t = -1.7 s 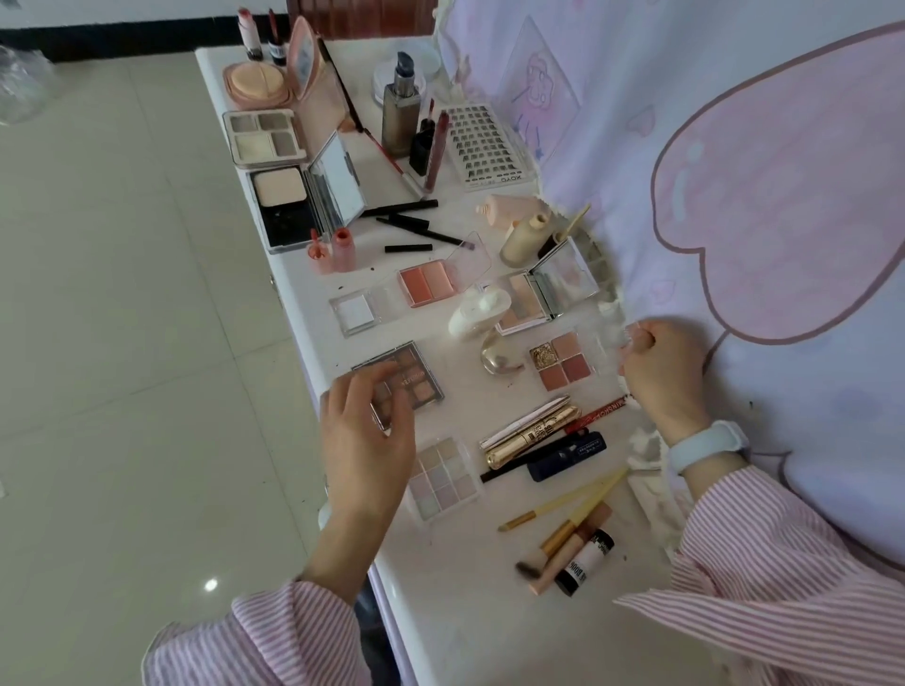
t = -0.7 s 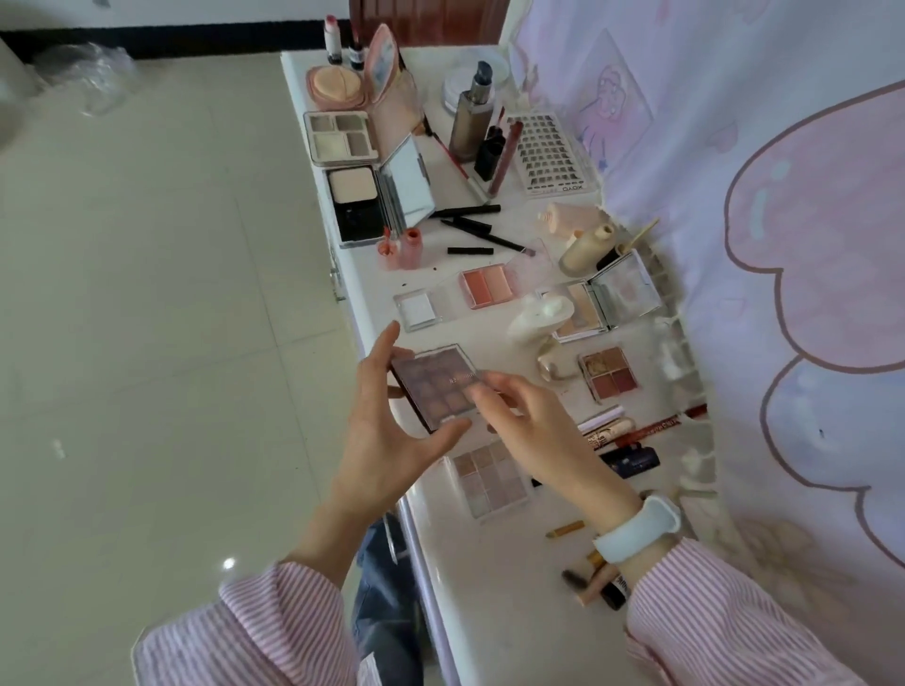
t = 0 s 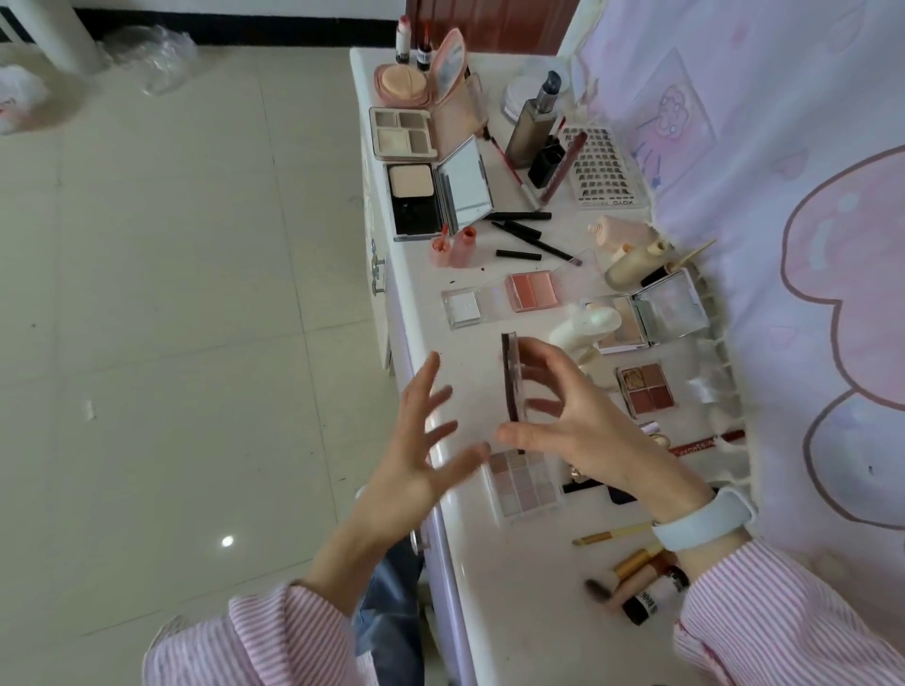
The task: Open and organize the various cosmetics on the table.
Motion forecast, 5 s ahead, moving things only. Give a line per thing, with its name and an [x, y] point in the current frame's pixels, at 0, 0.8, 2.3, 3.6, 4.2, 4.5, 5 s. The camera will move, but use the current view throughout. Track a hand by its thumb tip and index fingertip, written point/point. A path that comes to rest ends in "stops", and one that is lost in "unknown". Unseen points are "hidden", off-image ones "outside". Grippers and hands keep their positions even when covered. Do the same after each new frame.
brown nine-pan eyeshadow palette: [513, 389] [454, 394] [472, 365] stops
white glitter eyeshadow palette: [522, 482] [522, 482] [522, 482] [457, 513] [444, 489] [463, 476] [477, 448]
left hand: [496, 434]/[447, 344] [481, 416]/[452, 358] [458, 442]/[430, 386] [441, 473]/[478, 497] [465, 502]/[443, 450] [472, 478]/[460, 440] [480, 467]/[441, 408]
right hand: [486, 431]/[500, 336] [474, 424]/[454, 391] [514, 433]/[576, 384] [434, 556]/[472, 451] [449, 521]/[440, 482] [479, 502]/[477, 471] [580, 431]/[564, 411]

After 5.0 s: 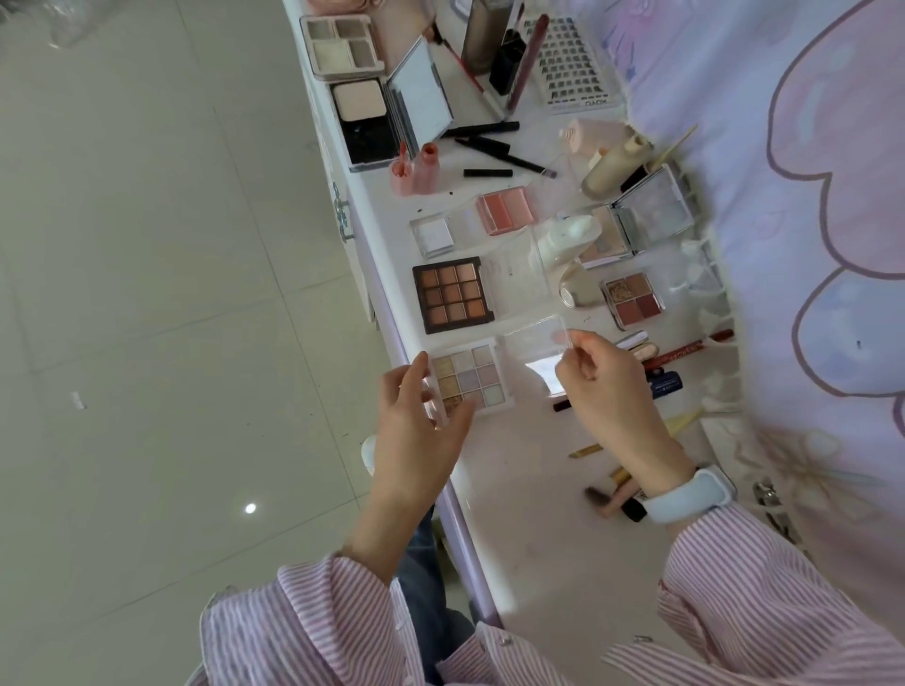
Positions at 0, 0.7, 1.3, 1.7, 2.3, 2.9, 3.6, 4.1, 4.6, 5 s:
slim silver mascara tube: [589, 366] [592, 360] [662, 331] [562, 428] [535, 436] [532, 427] [519, 430] [482, 348] [598, 341] [610, 315]
silver-capped mascara wand: hidden hidden [687, 320] [649, 394] [610, 415] [605, 416] [606, 413] [721, 333] [674, 321] [640, 316]
left hand: [471, 397]/[425, 344] [468, 417]/[428, 344] [479, 411]/[430, 338] [565, 424]/[548, 384] [507, 414]/[498, 441] [508, 406]/[488, 436] [494, 409]/[482, 429] [462, 369]/[481, 363] [596, 349]/[590, 331] [606, 315]/[592, 292]
right hand: [568, 348]/[551, 331] [583, 359]/[574, 341] [659, 334]/[662, 318] [603, 406]/[607, 414] [601, 375]/[582, 395] [595, 373]/[583, 404] [611, 409]/[585, 395] [700, 353]/[678, 361] [635, 330]/[637, 335] [620, 324]/[623, 325]

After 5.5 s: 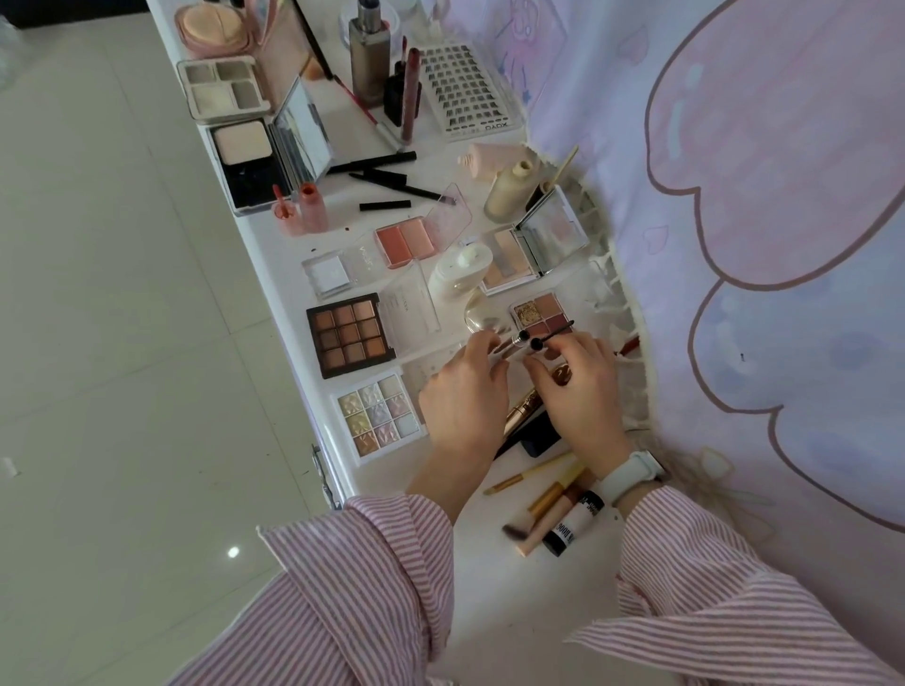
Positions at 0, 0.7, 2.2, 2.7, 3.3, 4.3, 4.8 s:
gold mascara tube: [525, 407] [502, 435] outside outside outside outside [441, 582]
gold-capped mascara wand: hidden [557, 378] outside outside outside [557, 596] [548, 505]
left hand: [501, 352]/[491, 320] [457, 436]/[463, 415] outside outside outside outside/[454, 628] [457, 566]/[457, 534]
right hand: [526, 361]/[539, 345] [510, 431]/[499, 412] outside outside outside [566, 591]/[560, 600] [529, 498]/[527, 489]

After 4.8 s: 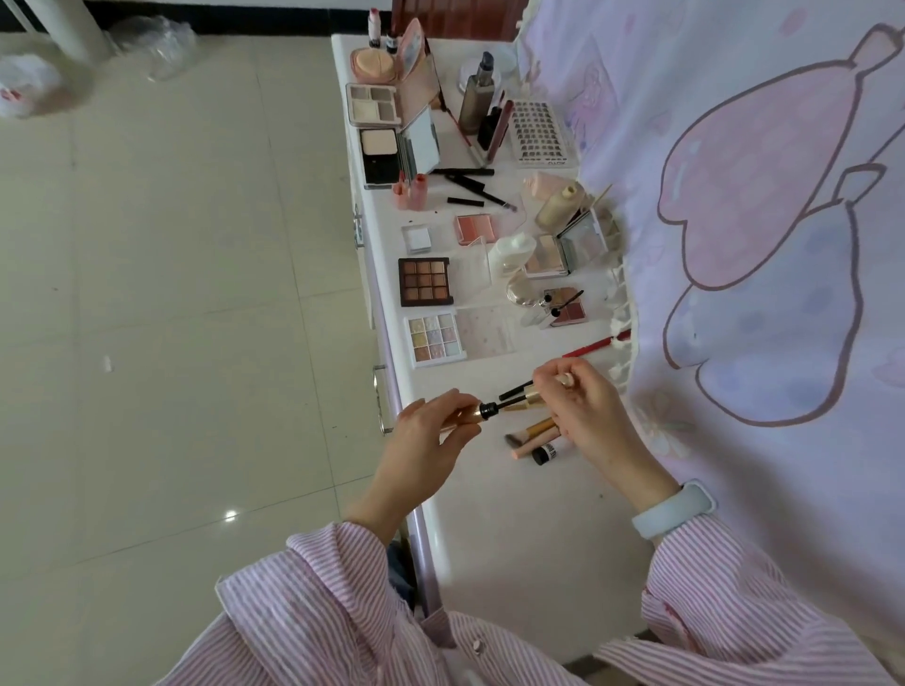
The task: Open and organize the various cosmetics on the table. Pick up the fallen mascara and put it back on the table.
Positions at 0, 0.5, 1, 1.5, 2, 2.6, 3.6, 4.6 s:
gold mascara tube: [465, 417] [463, 393] [446, 382] [453, 377] [420, 339] hidden [335, 433] [337, 397]
gold-capped mascara wand: [542, 390] [538, 362] [477, 348] [471, 336] [383, 287] hidden [353, 408] [354, 375]
thin yellow makeup brush: [516, 407] [516, 407] [516, 407] [516, 407] [516, 404] [529, 384] [477, 396] [477, 396]
long black makeup pencil: [516, 390] [516, 390] [516, 390] [516, 390] [516, 390] [524, 384] [542, 373] [542, 373]
left hand: [474, 423]/[477, 405] [477, 394]/[479, 371] [461, 381]/[461, 362] [448, 403]/[433, 369] [467, 369]/[438, 363] [351, 339]/[366, 344] [309, 514]/[318, 509] [243, 403]/[244, 395]
right hand: [531, 371]/[530, 373] [511, 351]/[517, 336] [537, 378]/[530, 363] [533, 406]/[525, 394] [535, 419]/[535, 410] [529, 393]/[536, 388] [411, 469]/[393, 455] [335, 401]/[346, 406]

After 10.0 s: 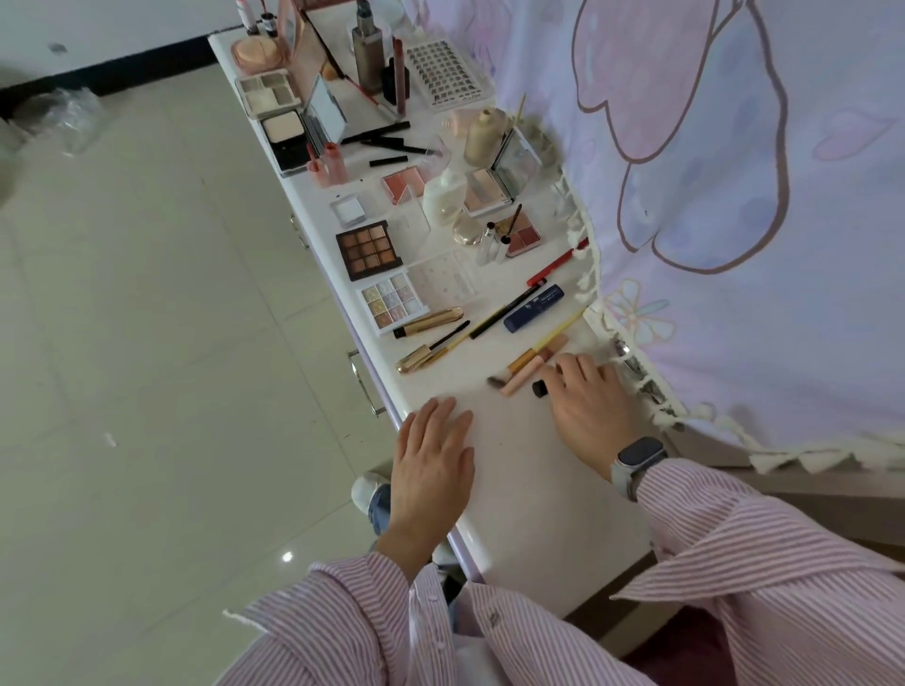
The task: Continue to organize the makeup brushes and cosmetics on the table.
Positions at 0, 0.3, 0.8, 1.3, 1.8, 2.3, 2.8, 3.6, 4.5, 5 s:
navy blue cosmetic tube: [533, 308] [533, 308] [533, 308] [533, 308] [533, 308] [533, 308] [533, 308] [533, 308] [531, 330] [500, 412]
pale pink lip gloss tube: [544, 386] [537, 397] [466, 456] [417, 395] [420, 375] [469, 421] [389, 420] [442, 376] stops
black lip gloss applicator cap: hidden hidden [499, 457] [443, 378] [444, 366] [498, 403] [503, 357] [468, 361] stops
left hand: [465, 449]/[463, 420] [465, 433]/[459, 407] [469, 449]/[467, 438] [410, 380]/[423, 418] [409, 368]/[415, 390] [476, 415]/[479, 407] [391, 410]/[400, 406] [446, 376]/[434, 370] [463, 412]/[411, 395] [508, 416]/[497, 404]
right hand: [575, 390]/[560, 382] [531, 405]/[527, 393] [496, 424]/[508, 454] [439, 387]/[435, 372] [450, 338]/[432, 349] [486, 376]/[471, 379] [502, 353]/[485, 360] [467, 373]/[459, 348] [524, 331]/[530, 314] [489, 402]/[503, 406]

